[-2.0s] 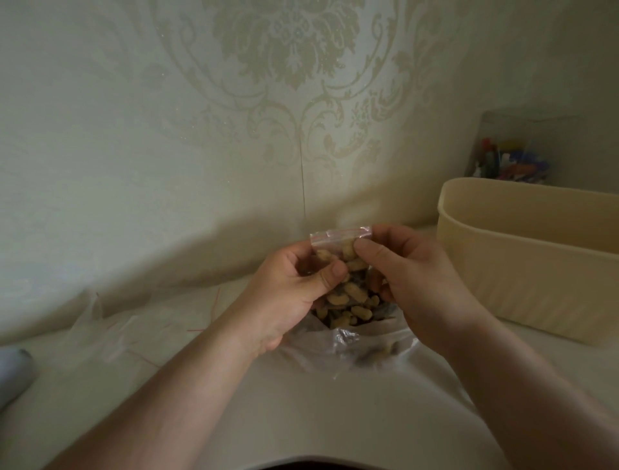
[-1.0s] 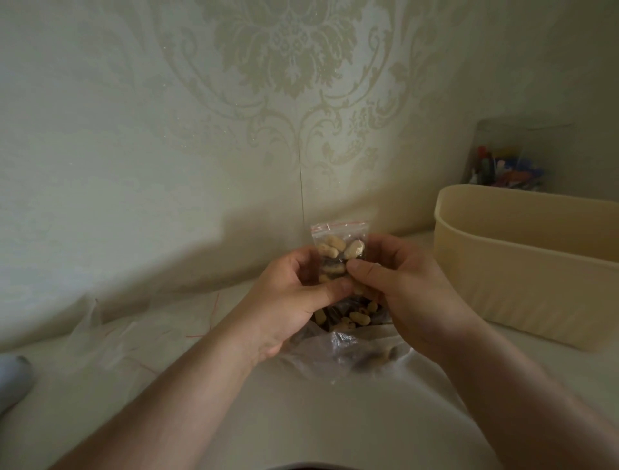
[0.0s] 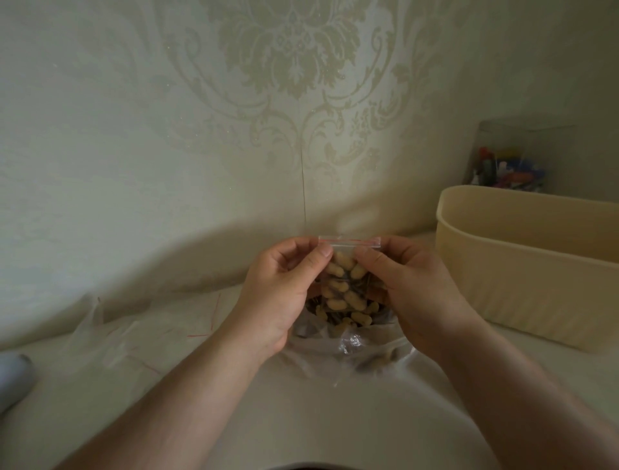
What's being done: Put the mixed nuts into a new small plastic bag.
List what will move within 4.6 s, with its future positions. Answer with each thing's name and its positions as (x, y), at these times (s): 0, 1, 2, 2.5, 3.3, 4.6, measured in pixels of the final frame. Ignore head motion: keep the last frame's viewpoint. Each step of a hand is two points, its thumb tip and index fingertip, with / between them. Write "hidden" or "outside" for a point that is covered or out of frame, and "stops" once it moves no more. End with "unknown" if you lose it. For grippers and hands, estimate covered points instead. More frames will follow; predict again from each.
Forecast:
small clear zip bag of mixed nuts: (346, 274) (334, 273) (334, 275) (335, 275) (339, 280) (342, 286)
left hand: (330, 250)/(332, 250) (315, 247)/(323, 247) (318, 246)/(330, 251) (324, 248)/(334, 249) (330, 253)/(340, 254) (337, 258)/(344, 260)
right hand: (359, 249)/(350, 253) (358, 255)/(358, 259) (356, 254)/(357, 259) (352, 252)/(353, 255) (351, 254)/(350, 260) (345, 259)/(346, 264)

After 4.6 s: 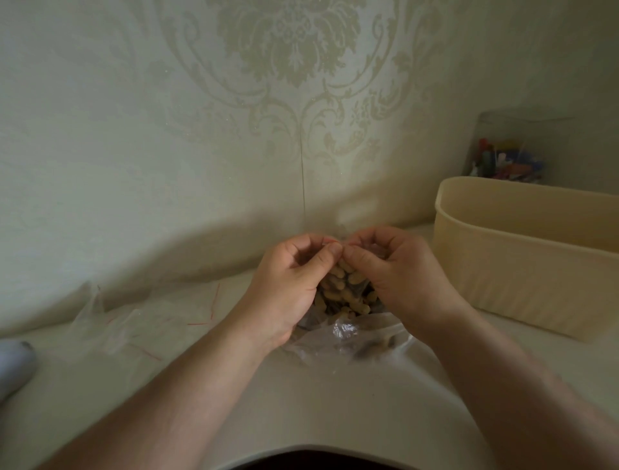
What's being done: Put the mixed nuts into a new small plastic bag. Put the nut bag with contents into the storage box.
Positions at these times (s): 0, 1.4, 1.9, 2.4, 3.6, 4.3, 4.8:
small clear zip bag of mixed nuts: (341, 275) (334, 240) (330, 248) (341, 260) (345, 247) (413, 181) (580, 165)
left hand: (337, 248)/(343, 249) (339, 257)/(323, 234) (341, 234)/(330, 230) (336, 248)/(337, 239) (339, 257)/(327, 224) (405, 168)/(408, 146) (504, 147)/(491, 160)
right hand: (344, 249)/(345, 253) (369, 235)/(366, 238) (345, 245)/(343, 241) (343, 242)/(334, 238) (353, 234)/(346, 225) (435, 175)/(429, 157) (574, 161)/(575, 152)

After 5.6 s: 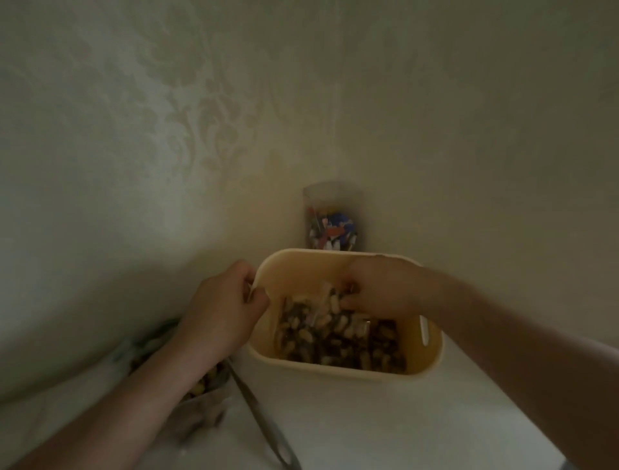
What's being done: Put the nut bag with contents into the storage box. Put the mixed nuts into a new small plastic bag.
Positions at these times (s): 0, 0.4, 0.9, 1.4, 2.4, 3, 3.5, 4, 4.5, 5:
small clear zip bag of mixed nuts: (337, 310) (299, 330) (299, 326) (296, 333) hidden hidden hidden hidden hidden hidden
small clear zip bag with red seal: hidden hidden hidden hidden hidden outside (73, 355) (166, 328) (143, 346) (152, 356)
left hand: (264, 285)/(255, 291) (263, 291)/(254, 300) (269, 285)/(260, 293) (267, 289)/(258, 294) (247, 352)/(255, 325) outside/(31, 456) (45, 354)/(70, 343) (135, 324)/(152, 322) (125, 343)/(117, 333) (142, 346)/(147, 361)
right hand: (340, 301)/(349, 303) (299, 327)/(293, 324) (310, 320)/(298, 321) (292, 329)/(283, 325) (275, 304)/(290, 318) (84, 443)/(95, 438) (109, 348)/(112, 315) (180, 324)/(179, 342) (165, 325)/(167, 355) (159, 343)/(171, 359)

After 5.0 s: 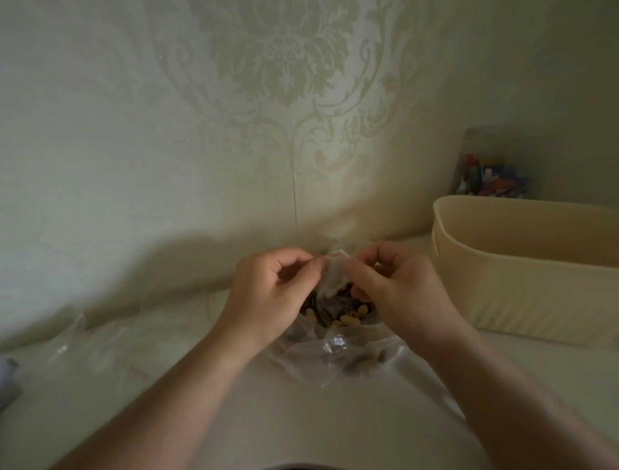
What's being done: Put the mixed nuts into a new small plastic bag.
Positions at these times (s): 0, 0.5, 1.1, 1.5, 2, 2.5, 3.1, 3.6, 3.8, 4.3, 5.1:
small clear zip bag with red seal: (333, 273) (329, 276) (303, 275) (304, 274) (290, 235) (298, 249) (300, 277) (297, 242) (303, 235) (278, 241) (302, 279)
long-handled metal spoon: (435, 373) (435, 373) (395, 276) (426, 266) (388, 297) (396, 261) (385, 269) (380, 257) (377, 259) (394, 251) (418, 230)
large open plastic bag of mixed nuts: (335, 329) (335, 329) (335, 329) (335, 329) (329, 320) (338, 316) (328, 321) (333, 313) (336, 311) (323, 308) (328, 317)
left hand: (323, 262)/(326, 277) (353, 301)/(335, 250) (311, 297)/(301, 278) (306, 286)/(299, 300) (301, 252)/(318, 252) (312, 259)/(323, 236) (314, 287)/(306, 297) (307, 253)/(293, 271) (316, 247)/(328, 241) (279, 253)/(276, 235) (327, 314)/(319, 250)
right hand: (342, 262)/(352, 281) (353, 258)/(355, 275) (383, 279)/(373, 286) (370, 255)/(358, 261) (353, 272)/(336, 266) (391, 259)/(372, 262) (366, 260)/(354, 260) (370, 255)/(370, 269) (360, 259)/(362, 278) (368, 251)/(362, 267) (399, 231)/(392, 251)

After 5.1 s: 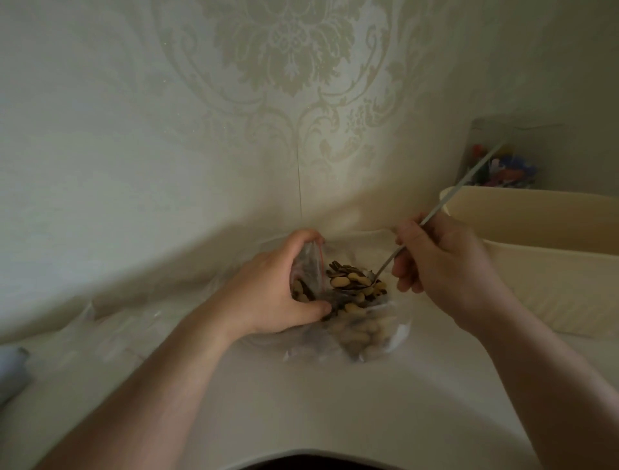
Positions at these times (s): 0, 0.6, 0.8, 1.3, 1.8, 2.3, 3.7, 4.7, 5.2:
small clear zip bag with red seal: (308, 269) (306, 270) (314, 270) (310, 257) (306, 264) (304, 268) (313, 267) (316, 268) (308, 258)
long-handled metal spoon: (426, 219) (427, 220) (421, 225) (424, 224) (430, 219) (437, 217) (357, 192) (349, 216) (420, 177)
left hand: (333, 304)/(325, 241) (321, 291)/(323, 241) (304, 293)/(305, 268) (300, 258)/(303, 230) (335, 293)/(320, 242) (315, 299)/(315, 244) (349, 284)/(326, 264) (345, 284)/(323, 272) (343, 265)/(303, 208)
right hand: (405, 221)/(398, 241) (408, 223)/(399, 244) (401, 226)/(391, 249) (403, 230)/(395, 248) (410, 224)/(399, 243) (416, 219)/(404, 239) (334, 210)/(342, 224) (326, 228)/(337, 236) (374, 187)/(372, 202)

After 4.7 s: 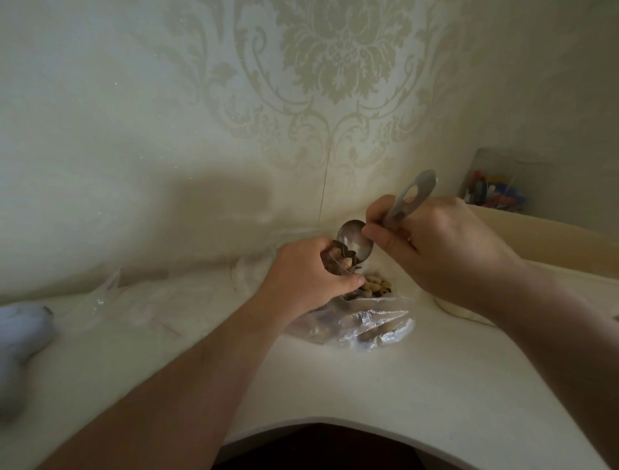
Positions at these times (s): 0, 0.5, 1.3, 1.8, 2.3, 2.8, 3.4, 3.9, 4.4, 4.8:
small clear zip bag with red seal: (338, 261) (335, 250) (319, 245) (331, 267) (334, 271) (335, 266) (343, 267) (339, 259) (327, 264) (334, 265)
long-handled metal spoon: (389, 215) (455, 190) (413, 261) (406, 264) (426, 249) (446, 238) (449, 200) (413, 236) (427, 272) (424, 336)
left hand: (364, 278)/(342, 265) (367, 260)/(334, 205) (347, 229)/(306, 201) (365, 257)/(330, 227) (359, 248)/(326, 224) (362, 256)/(331, 220) (367, 275)/(342, 234) (363, 269)/(333, 223) (350, 245)/(333, 224) (339, 250)/(341, 245)
right hand: (370, 223)/(373, 231) (414, 193)/(409, 206) (400, 262)/(385, 250) (399, 259)/(389, 258) (408, 248)/(396, 266) (436, 231)/(421, 246) (413, 203)/(408, 223) (396, 226)/(392, 230) (403, 258)/(391, 256) (427, 301)/(381, 282)

